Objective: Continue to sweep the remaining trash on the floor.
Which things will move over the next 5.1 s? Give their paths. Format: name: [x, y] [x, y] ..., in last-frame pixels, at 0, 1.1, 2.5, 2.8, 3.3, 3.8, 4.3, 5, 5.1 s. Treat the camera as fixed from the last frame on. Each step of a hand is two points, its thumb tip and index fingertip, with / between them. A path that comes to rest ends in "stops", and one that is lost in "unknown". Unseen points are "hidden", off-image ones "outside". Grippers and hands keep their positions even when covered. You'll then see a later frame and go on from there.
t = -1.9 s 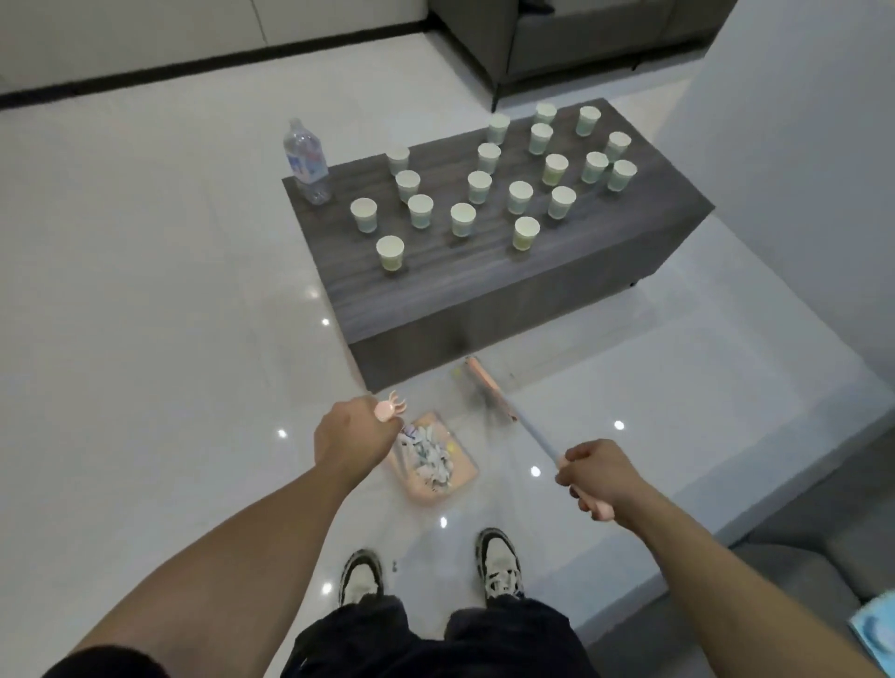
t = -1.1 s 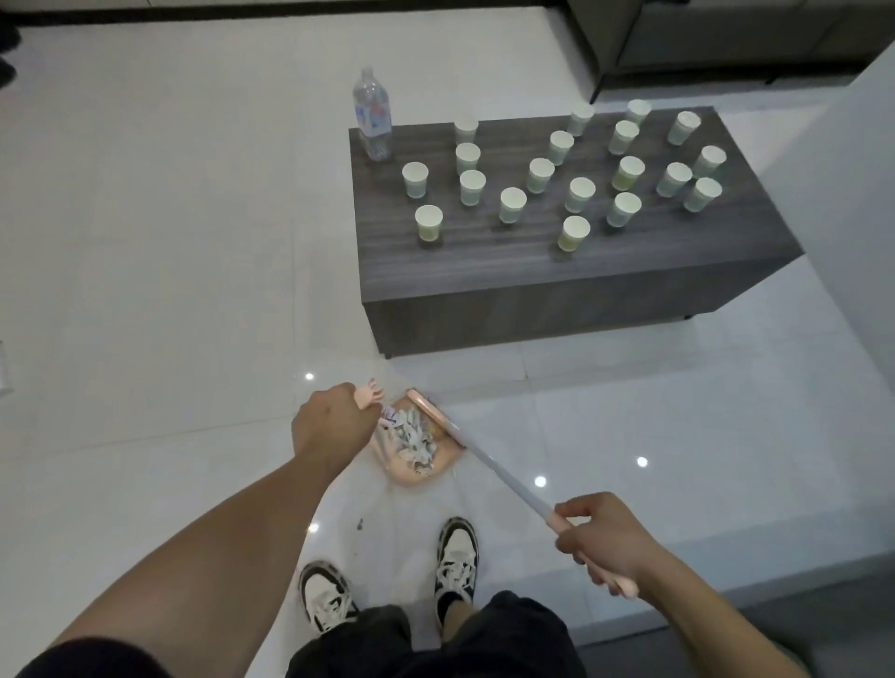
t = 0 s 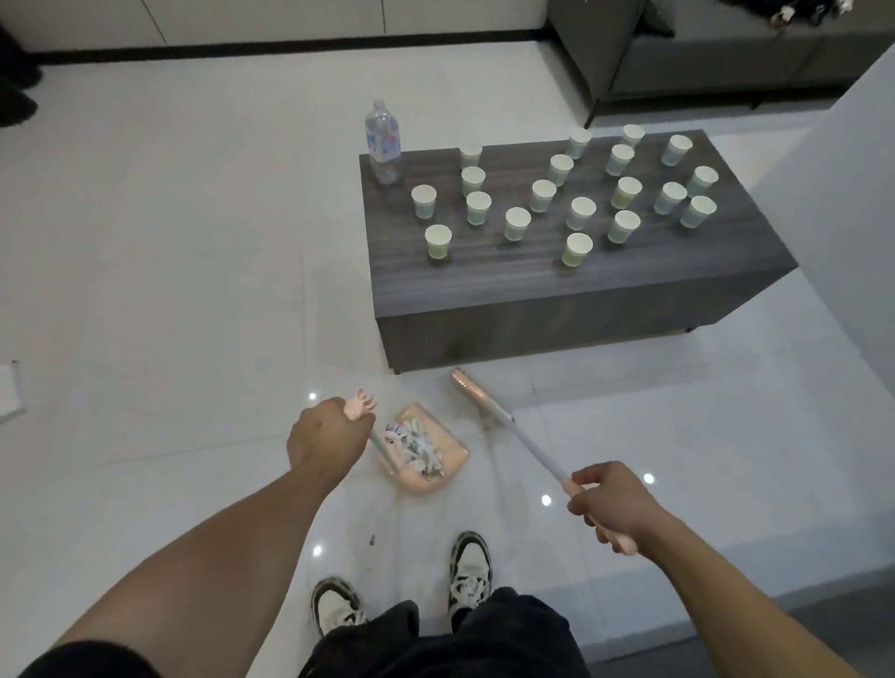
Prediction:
peach long-handled dustpan: [421, 454] [353, 452] outside outside outside outside outside outside outside
peach broom with grey handle: [529, 445] [446, 437] outside outside outside outside outside outside outside
flat white box: [8, 390] [8, 390] [8, 390] [8, 390] [8, 390] outside outside outside outside
pile of crumpled paper scraps: [415, 447] [348, 448] outside outside outside outside outside outside outside
left hand: [364, 413]/[349, 428] [275, 416]/[260, 438] outside outside outside outside outside outside outside
right hand: [580, 511]/[573, 490] [518, 479]/[504, 461] [6, 279]/[2, 279] outside outside outside outside outside outside

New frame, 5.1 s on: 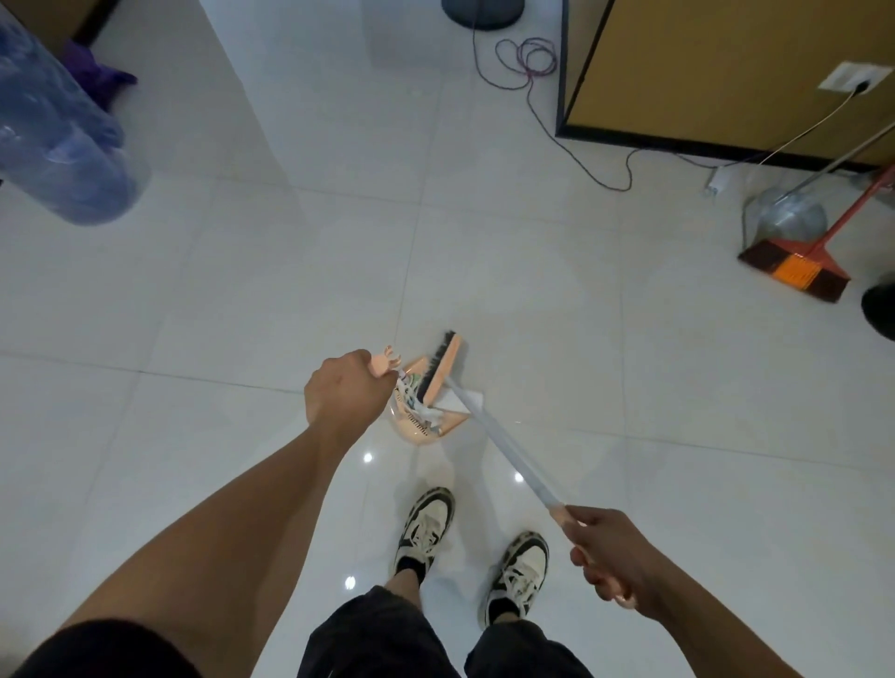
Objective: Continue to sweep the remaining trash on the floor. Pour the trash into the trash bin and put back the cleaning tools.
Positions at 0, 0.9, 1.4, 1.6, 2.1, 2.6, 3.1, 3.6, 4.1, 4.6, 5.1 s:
peach long-handled dustpan: [421, 410] [601, 321] outside outside outside outside outside outside outside outside outside
peach broom with grey handle: [503, 442] [689, 391] outside outside outside outside outside outside outside outside outside
flat white box: [457, 401] [643, 323] outside outside outside outside outside outside outside outside outside
pile of crumpled paper scraps: [417, 405] [592, 311] outside outside outside outside outside outside outside outside outside
left hand: [387, 368]/[368, 384] [566, 258]/[531, 270] outside outside outside outside outside outside outside outside outside
right hand: [570, 523]/[551, 519] [700, 481]/[700, 489] outside outside outside outside outside outside outside outside outside

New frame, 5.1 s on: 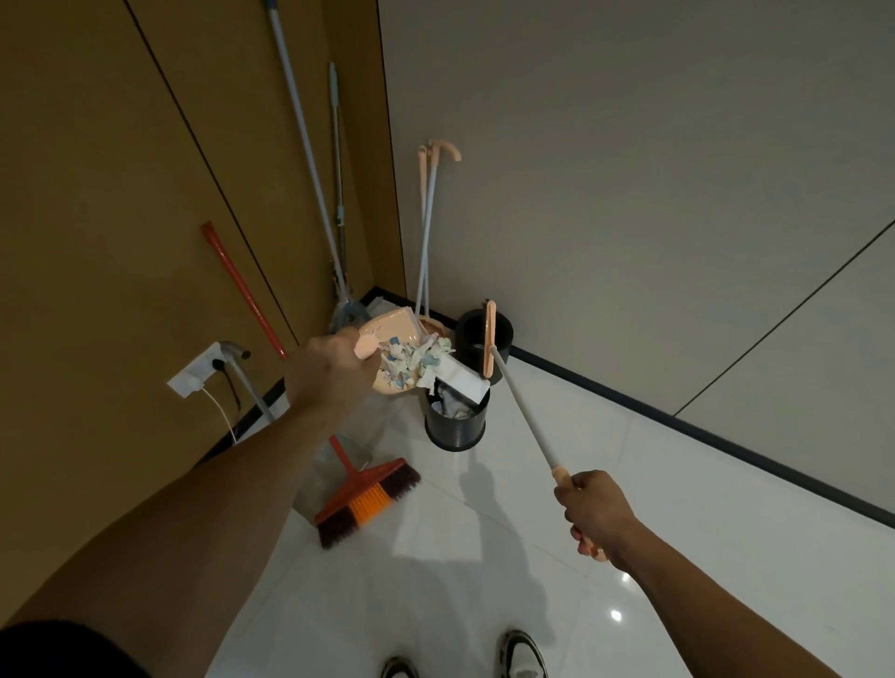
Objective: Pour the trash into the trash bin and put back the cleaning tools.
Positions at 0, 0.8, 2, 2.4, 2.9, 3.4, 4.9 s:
peach long-handled dustpan: [397, 350] [408, 366] [393, 390] [377, 396] [372, 374] [414, 374] [452, 362]
peach broom with grey handle: [524, 412] [522, 417] [505, 429] [498, 425] [508, 415] [522, 418] [538, 432]
flat white box: [461, 379] [465, 381] [461, 405] [452, 409] [463, 415] [463, 415] hidden
pile of crumpled paper scraps: [413, 362] [419, 374] [402, 390] [389, 394] [383, 367] [409, 372] [465, 387]
left hand: [374, 346]/[355, 351] [378, 344]/[360, 352] [357, 358]/[328, 365] [338, 362]/[313, 372] [324, 331]/[303, 343] [376, 336]/[352, 347] [429, 412]/[416, 407]
right hand: [564, 487]/[565, 508] [566, 495]/[567, 507] [551, 500]/[550, 519] [542, 493]/[544, 515] [548, 477]/[550, 499] [560, 479]/[560, 503] [580, 507]/[578, 522]

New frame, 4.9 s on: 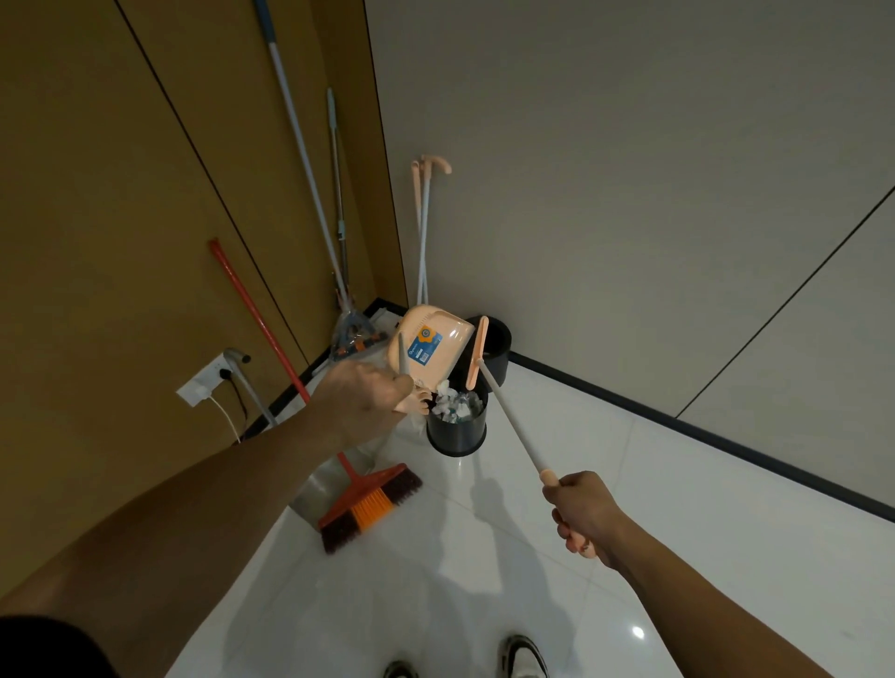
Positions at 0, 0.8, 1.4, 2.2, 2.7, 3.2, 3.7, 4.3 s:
peach long-handled dustpan: [425, 352] [373, 328] [323, 327] [327, 331] [330, 330] [331, 337] [355, 336] [358, 347]
peach broom with grey handle: [513, 421] [466, 397] [410, 385] [414, 382] [426, 381] [425, 377] [434, 358] [398, 368]
crumpled white tissue: hidden [417, 409] [417, 409] [417, 409] [417, 409] [417, 409] [417, 409] [369, 415]
left hand: [404, 400]/[390, 395] [348, 370]/[335, 354] [308, 315]/[294, 317] [322, 309]/[308, 313] [324, 308]/[310, 306] [324, 318]/[309, 317] [344, 318]/[330, 318] [345, 317]/[331, 317]
right hand: [553, 491]/[552, 506] [504, 455]/[505, 478] [439, 424]/[442, 436] [431, 430]/[427, 436] [440, 425]/[434, 428] [446, 422]/[450, 426] [452, 391]/[455, 391] [426, 405]/[426, 404]

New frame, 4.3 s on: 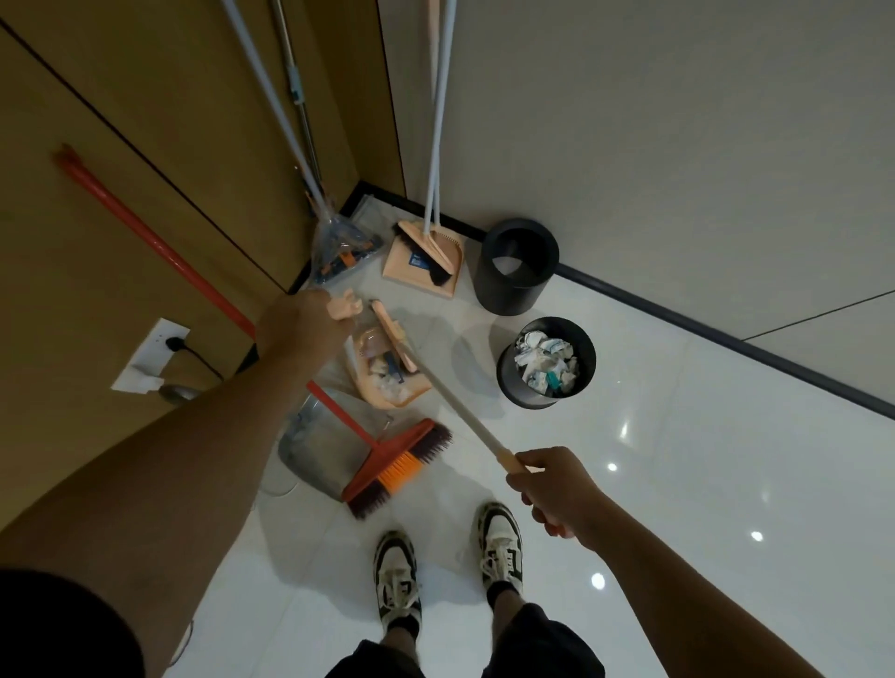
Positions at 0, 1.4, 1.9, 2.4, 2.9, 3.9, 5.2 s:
peach long-handled dustpan: [383, 369] [381, 452] [559, 668] outside [651, 650] [786, 637] outside
peach broom with grey handle: [454, 403] [477, 424] [646, 522] [697, 644] [681, 645] [789, 667] outside
crumpled white tissue: [380, 368] [420, 364] [487, 323] [530, 357] hidden hidden hidden
left hand: [353, 319]/[329, 317] [337, 371]/[307, 360] [507, 604]/[430, 616] outside outside [756, 642]/[739, 585] outside
right hand: [515, 481]/[509, 468] [512, 551]/[506, 537] outside outside outside outside outside

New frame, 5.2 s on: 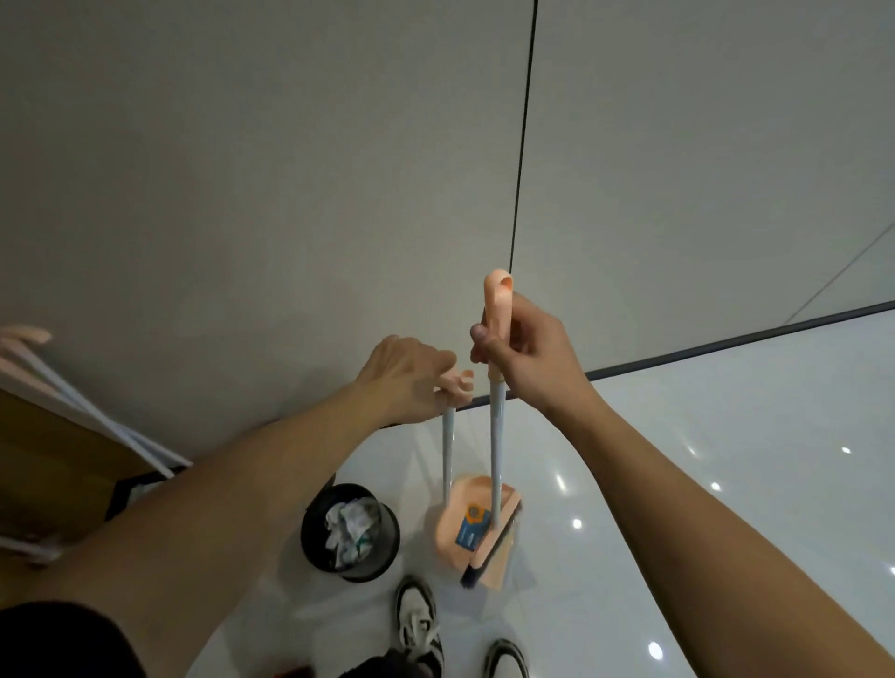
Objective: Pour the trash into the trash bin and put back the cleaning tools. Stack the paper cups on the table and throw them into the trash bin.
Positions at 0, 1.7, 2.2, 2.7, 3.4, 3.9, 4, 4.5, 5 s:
peach long-handled dustpan: [468, 520] hidden hidden [449, 346] [469, 447] [469, 447] hidden hidden hidden
peach broom with grey handle: [496, 433] [459, 293] [453, 300] [449, 303] [454, 300] [454, 300] hidden hidden hidden
right hand: [476, 325]/[482, 333] [435, 237]/[439, 246] [437, 247]/[449, 259] [428, 255]/[443, 258] [496, 326]/[520, 298] [861, 439]/outside outside outside unknown

